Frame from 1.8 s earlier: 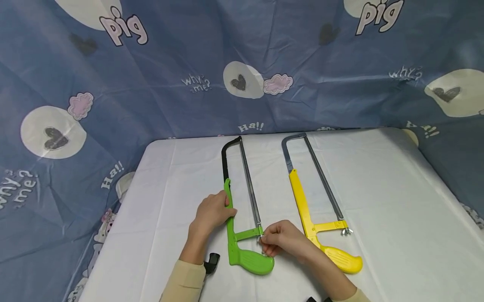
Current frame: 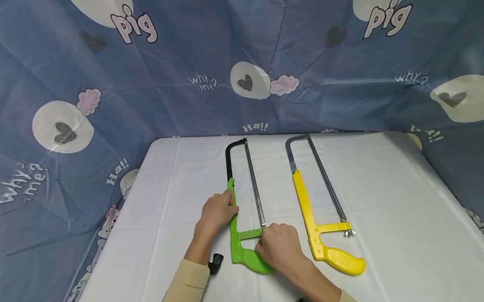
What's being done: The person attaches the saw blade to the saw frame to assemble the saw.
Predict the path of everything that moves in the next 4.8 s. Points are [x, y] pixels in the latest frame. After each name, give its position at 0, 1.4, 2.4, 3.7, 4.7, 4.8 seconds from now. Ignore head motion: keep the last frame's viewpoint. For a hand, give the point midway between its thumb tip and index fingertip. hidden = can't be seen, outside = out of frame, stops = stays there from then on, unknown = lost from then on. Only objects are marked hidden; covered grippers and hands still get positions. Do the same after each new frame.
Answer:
right hand: [264, 244] [263, 245] [256, 240] [254, 234] stops

